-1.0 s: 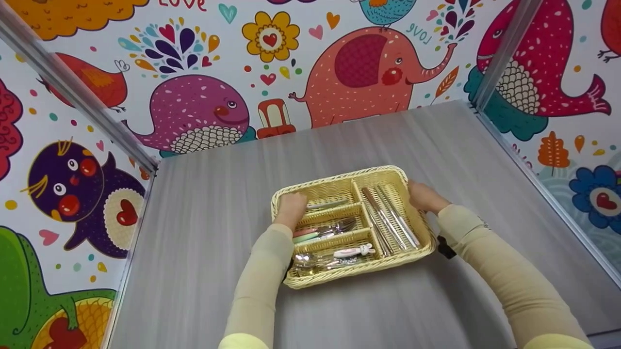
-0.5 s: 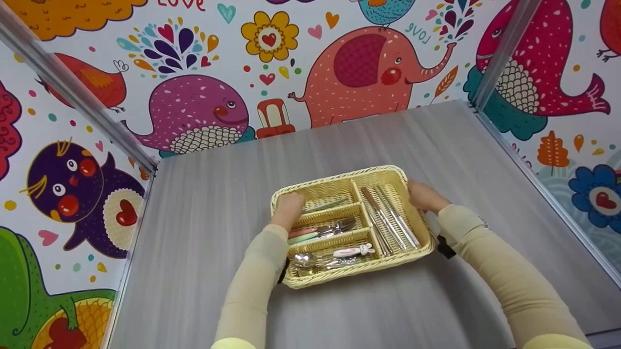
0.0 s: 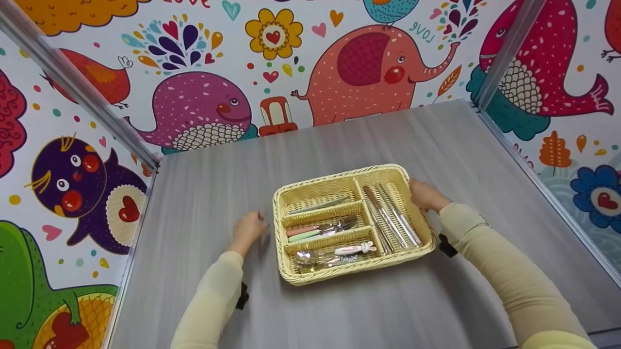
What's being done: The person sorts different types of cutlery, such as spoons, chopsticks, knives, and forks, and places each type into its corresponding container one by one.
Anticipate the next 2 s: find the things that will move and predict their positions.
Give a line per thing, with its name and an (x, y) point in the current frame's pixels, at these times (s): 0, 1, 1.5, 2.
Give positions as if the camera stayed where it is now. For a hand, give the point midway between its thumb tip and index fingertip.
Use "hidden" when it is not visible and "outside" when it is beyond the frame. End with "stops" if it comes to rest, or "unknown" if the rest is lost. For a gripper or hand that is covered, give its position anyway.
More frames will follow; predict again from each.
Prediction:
teal plastic knife: hidden (277, 265) (267, 192) (312, 197)
left hand: (264, 226) (275, 252) (264, 214) (297, 202)

